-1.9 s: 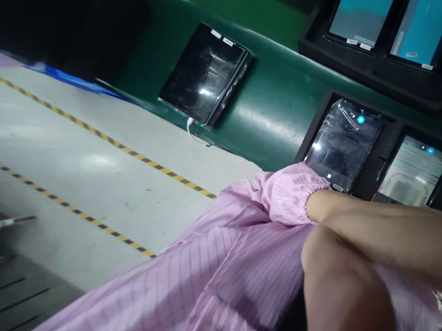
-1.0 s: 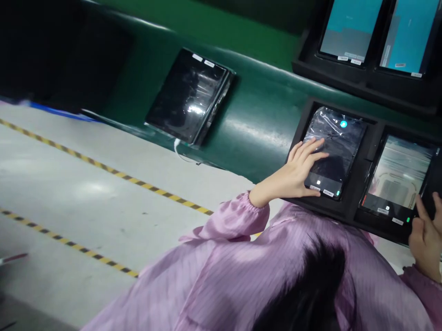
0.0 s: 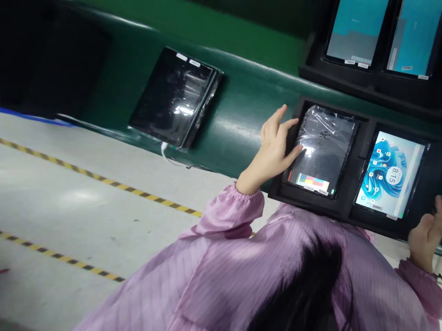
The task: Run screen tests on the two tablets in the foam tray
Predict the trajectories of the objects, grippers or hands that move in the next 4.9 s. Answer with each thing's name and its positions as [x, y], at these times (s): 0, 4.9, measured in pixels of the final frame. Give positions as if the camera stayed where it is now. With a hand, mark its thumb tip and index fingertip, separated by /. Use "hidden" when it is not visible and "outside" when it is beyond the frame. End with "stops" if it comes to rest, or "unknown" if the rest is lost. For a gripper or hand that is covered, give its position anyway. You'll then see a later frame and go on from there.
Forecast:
left hand: [303, 147]/[298, 122] [270, 169]/[260, 137]

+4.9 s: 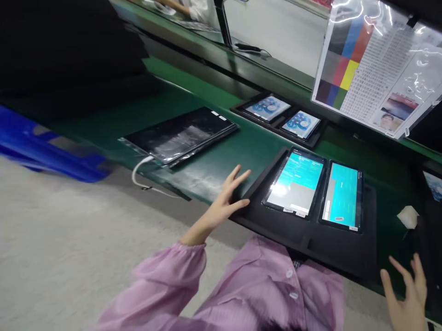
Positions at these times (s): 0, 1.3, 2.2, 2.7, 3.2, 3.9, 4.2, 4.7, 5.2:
left hand: [249, 200]/[250, 174] [306, 201]/[317, 191] [308, 168]/[304, 165] [308, 171]/[304, 167] [308, 183]/[311, 174] [296, 164]/[304, 156] [307, 182]/[312, 174] [296, 179]/[291, 183] [287, 176]/[284, 180]

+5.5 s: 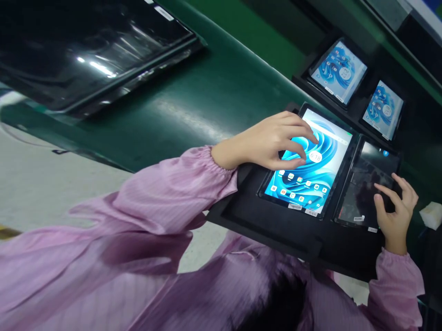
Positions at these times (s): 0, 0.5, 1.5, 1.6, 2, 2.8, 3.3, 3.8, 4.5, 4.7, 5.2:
left hand: [304, 162]/[301, 164] [303, 225]/[312, 217] [304, 208]/[310, 198] [304, 218]/[311, 206] [303, 217]/[328, 199] [308, 188]/[319, 175] [306, 183]/[315, 174] [307, 188]/[310, 180] [305, 172]/[317, 163] [298, 164]/[288, 162] [297, 164]/[291, 164]
right hand: [375, 194]/[374, 187] [377, 197]/[370, 188] [376, 198]/[367, 183] [374, 199]/[363, 185] [372, 206]/[359, 186] [394, 211]/[371, 203] [379, 206]/[366, 191] [383, 207]/[368, 190] [385, 207]/[372, 188] [387, 207]/[372, 189] [392, 210]/[376, 190]

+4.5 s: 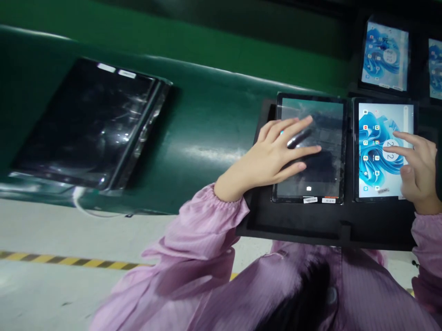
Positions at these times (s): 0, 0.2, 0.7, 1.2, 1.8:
black foam tray with two tablets: [345, 169] [345, 169] [345, 169] [345, 169] [335, 177]
left hand: [303, 161]/[314, 148] [292, 156]/[285, 158] [286, 158]/[287, 158] [291, 157]/[310, 135] [344, 98]/[338, 86]
right hand: [402, 167]/[383, 151] [404, 166]/[383, 151] [410, 167]/[387, 152] [421, 168]/[408, 152] [377, 229]/[404, 200]

